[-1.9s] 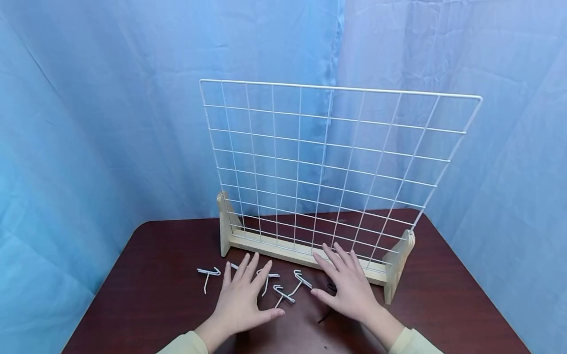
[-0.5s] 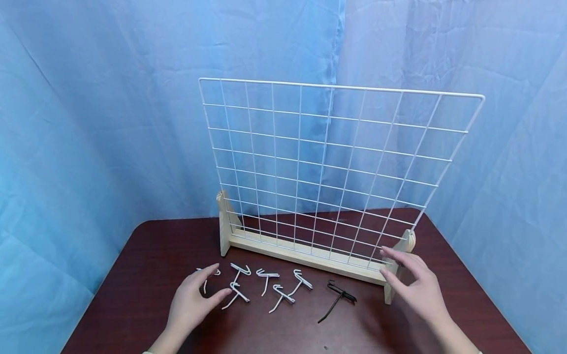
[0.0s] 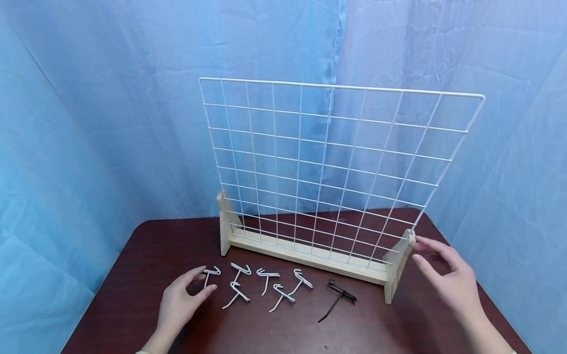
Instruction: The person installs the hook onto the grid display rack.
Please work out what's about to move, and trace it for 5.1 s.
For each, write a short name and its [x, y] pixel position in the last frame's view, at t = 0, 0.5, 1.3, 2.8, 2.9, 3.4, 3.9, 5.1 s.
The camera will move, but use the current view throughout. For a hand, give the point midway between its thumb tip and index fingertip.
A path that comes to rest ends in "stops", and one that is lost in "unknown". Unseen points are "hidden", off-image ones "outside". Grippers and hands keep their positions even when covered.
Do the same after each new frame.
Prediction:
left hand: [216, 275] [211, 279] [212, 278] [214, 280] [214, 281] [212, 281] [209, 279] [211, 264]
right hand: [419, 248] [428, 233] [420, 228] [415, 231] stops

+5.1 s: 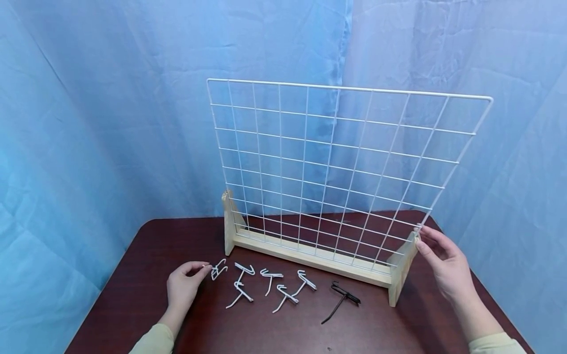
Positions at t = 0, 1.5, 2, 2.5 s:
white metal hook: [218, 268] [235, 217] [242, 201] [243, 188]
left hand: [215, 263] [230, 216] [238, 200] [239, 186]

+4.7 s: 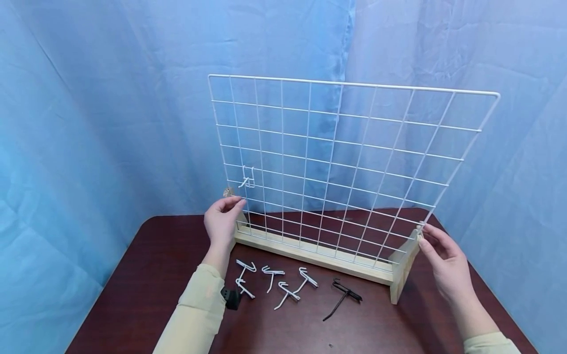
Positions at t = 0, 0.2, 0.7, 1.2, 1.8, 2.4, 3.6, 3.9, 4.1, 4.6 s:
left hand: [248, 198] [250, 204] [254, 221] [255, 233] [253, 249] [244, 258] [239, 279] [241, 284] [242, 287] [244, 291]

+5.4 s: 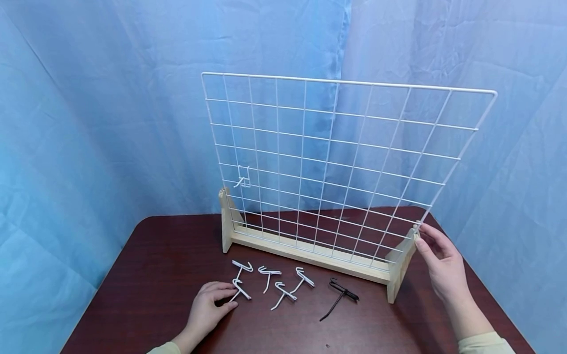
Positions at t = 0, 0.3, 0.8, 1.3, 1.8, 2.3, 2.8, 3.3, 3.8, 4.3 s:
white metal hook: [240, 290] [240, 290] [241, 295] [241, 296] [240, 297] [235, 293] [233, 279] [237, 267] [243, 256] [248, 245]
left hand: [242, 295] [243, 296] [242, 297] [240, 295] [240, 293] [238, 285] [234, 270] [237, 261] [242, 251] [247, 239]

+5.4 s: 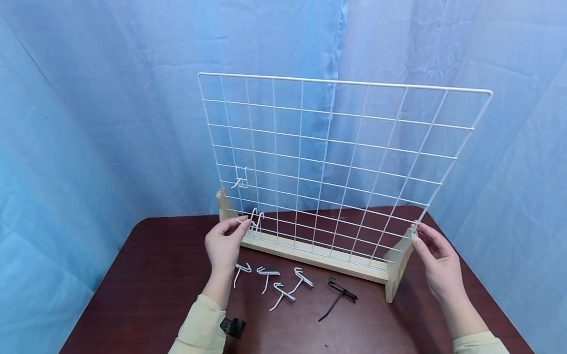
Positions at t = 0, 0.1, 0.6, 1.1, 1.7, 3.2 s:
white metal hook: [256, 221] [256, 218] [256, 203] [258, 190] [261, 179] hidden
left hand: [252, 218] [253, 216] [254, 201] [256, 187] [259, 175] unknown

